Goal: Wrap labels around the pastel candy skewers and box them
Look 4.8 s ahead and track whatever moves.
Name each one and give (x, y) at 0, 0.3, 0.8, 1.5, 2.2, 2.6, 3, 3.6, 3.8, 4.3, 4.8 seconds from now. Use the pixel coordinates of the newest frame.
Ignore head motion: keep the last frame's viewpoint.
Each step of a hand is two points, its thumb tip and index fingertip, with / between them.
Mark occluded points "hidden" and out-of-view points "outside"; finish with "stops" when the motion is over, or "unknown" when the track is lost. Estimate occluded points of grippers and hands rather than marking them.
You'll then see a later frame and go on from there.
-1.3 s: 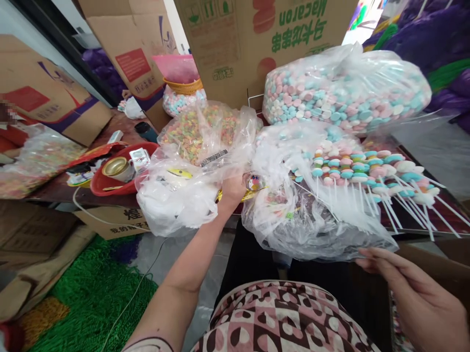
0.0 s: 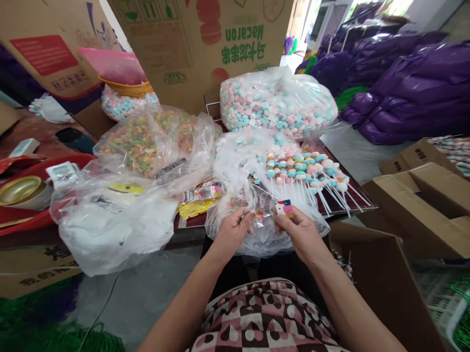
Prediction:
clear printed candy wrapper: (269, 211) (265, 210) (271, 220) (270, 210) (251, 202) (244, 204) (259, 212) (262, 215) (262, 218) stops
pastel candy skewer: hidden hidden hidden (331, 167) (314, 188) (301, 204) (293, 183) (274, 183) stops
left hand: (255, 211)/(253, 222) (254, 209)/(251, 221) (257, 210)/(253, 224) (253, 200)/(251, 214) (232, 195)/(230, 212) (223, 200)/(229, 213) (239, 211)/(242, 213) (243, 214)/(247, 218) (244, 216)/(247, 219) stops
right hand: (277, 212)/(278, 219) (275, 215)/(276, 218) (282, 209)/(286, 229) (340, 162)/(334, 166) unknown

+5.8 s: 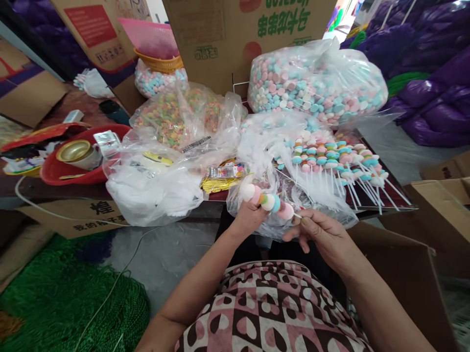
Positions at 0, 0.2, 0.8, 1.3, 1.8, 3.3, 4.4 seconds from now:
clear printed candy wrapper: (262, 198) (262, 196) (264, 195) (268, 194) (269, 194) (262, 175) (280, 173)
pastel candy skewer: (268, 201) (262, 205) (306, 208) (304, 207) (304, 206) (296, 199) (289, 188)
left hand: (281, 204)/(277, 207) (278, 200)/(272, 204) (250, 180)/(253, 189) (252, 180)/(254, 190) (253, 183)/(255, 188) (244, 154)/(267, 151) (316, 185)/(301, 165)
right hand: (301, 218)/(294, 222) (296, 217)/(289, 223) (346, 231)/(331, 237) (343, 230)/(333, 237) (344, 231)/(335, 242) (327, 223)/(321, 233) (314, 218)/(310, 226)

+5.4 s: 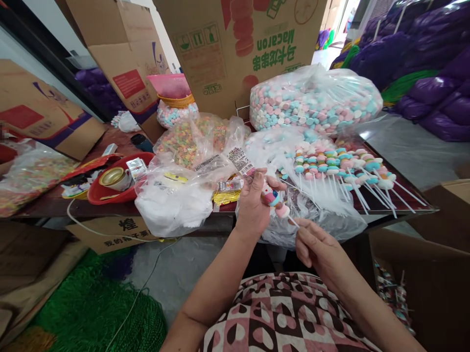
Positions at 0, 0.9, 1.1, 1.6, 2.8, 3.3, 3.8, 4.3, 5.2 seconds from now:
clear printed candy wrapper: (251, 175) (271, 196) (265, 192) (277, 195) (271, 196) (272, 190) (292, 194) (285, 195) (208, 180)
pastel candy skewer: (270, 196) (274, 199) (267, 195) (278, 196) (272, 198) (273, 193) (291, 196) (285, 196) (209, 181)
left hand: (263, 171)/(266, 171) (288, 187)/(286, 193) (286, 187)/(282, 193) (283, 193)/(290, 189) (284, 198)/(287, 188) (289, 201)/(297, 206) (298, 220)/(298, 234) (281, 211)/(286, 226) (212, 188)/(219, 196)
right hand: (299, 226)/(295, 229) (296, 221)/(290, 229) (294, 223)/(288, 223) (298, 221)/(292, 231) (295, 224)/(290, 234) (288, 226)/(289, 243) (287, 201)/(279, 195) (275, 203)/(276, 195) (249, 190)/(253, 191)

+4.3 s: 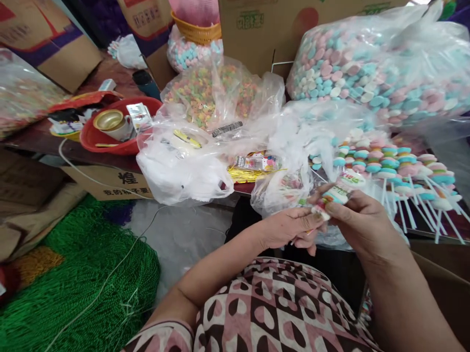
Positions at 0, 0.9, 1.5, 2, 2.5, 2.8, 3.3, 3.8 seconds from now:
clear printed candy wrapper: (338, 194) (231, 150) (260, 155) (296, 164) (308, 168) (319, 182) (313, 179) (320, 177)
pastel candy skewer: (336, 195) (231, 152) (260, 156) (296, 166) (308, 169) (318, 183) (312, 180) (319, 178)
gold twist tie: hidden hidden (264, 174) (290, 188) (288, 184) (298, 196) (301, 197) (305, 196)
left hand: (330, 214)/(322, 229) (235, 161)/(239, 173) (261, 170)/(262, 181) (287, 181)/(285, 194) (298, 183)/(293, 198) (302, 193)/(298, 212) (303, 190)/(304, 207) (308, 193)/(305, 198)
right hand: (321, 201)/(318, 190) (271, 173)/(273, 174) (271, 177)/(265, 166) (292, 192)/(288, 189) (300, 194)/(295, 194) (304, 200)/(302, 197) (304, 197)/(302, 202) (311, 194)/(309, 204)

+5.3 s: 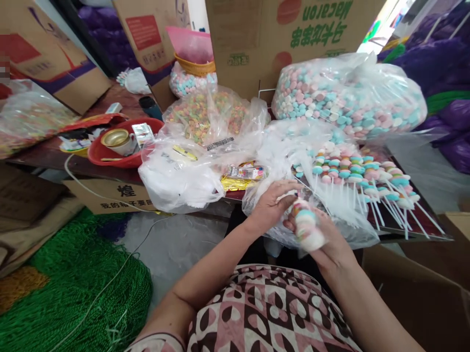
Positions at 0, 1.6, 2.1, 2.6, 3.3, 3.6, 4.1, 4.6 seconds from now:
clear printed candy wrapper: hidden (254, 165) (254, 165) (270, 171) (309, 186) (318, 195) (318, 200) (327, 195)
left hand: (299, 194)/(303, 189) (294, 203)/(303, 200) (250, 171)/(249, 170) unknown

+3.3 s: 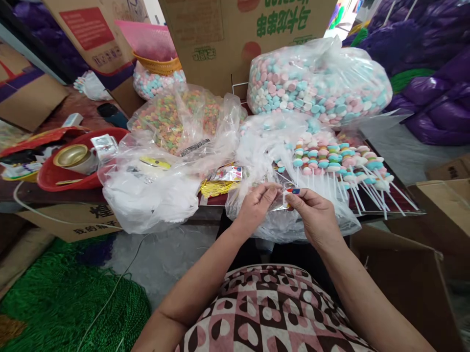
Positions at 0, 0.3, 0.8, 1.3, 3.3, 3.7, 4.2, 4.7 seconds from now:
clear printed candy wrapper: (281, 198) (292, 206) (294, 211) (304, 202) (309, 161) (291, 180) (286, 189) (290, 203)
pastel candy skewer: hidden hidden hidden hidden (378, 143) (346, 191) (328, 199) (334, 208)
left hand: (279, 187)/(284, 190) (288, 201)/(291, 209) (281, 200)/(271, 211) (286, 204)/(277, 207) (259, 180)/(256, 196) (255, 187)/(257, 197) (258, 191)/(257, 203) (263, 196)/(261, 208)
right hand: (286, 194)/(289, 198) (299, 199)/(301, 208) (304, 197)/(306, 209) (303, 197)/(304, 212) (412, 177)/(396, 177) (386, 212)/(376, 210) (373, 215)/(364, 218) (386, 222)/(379, 221)

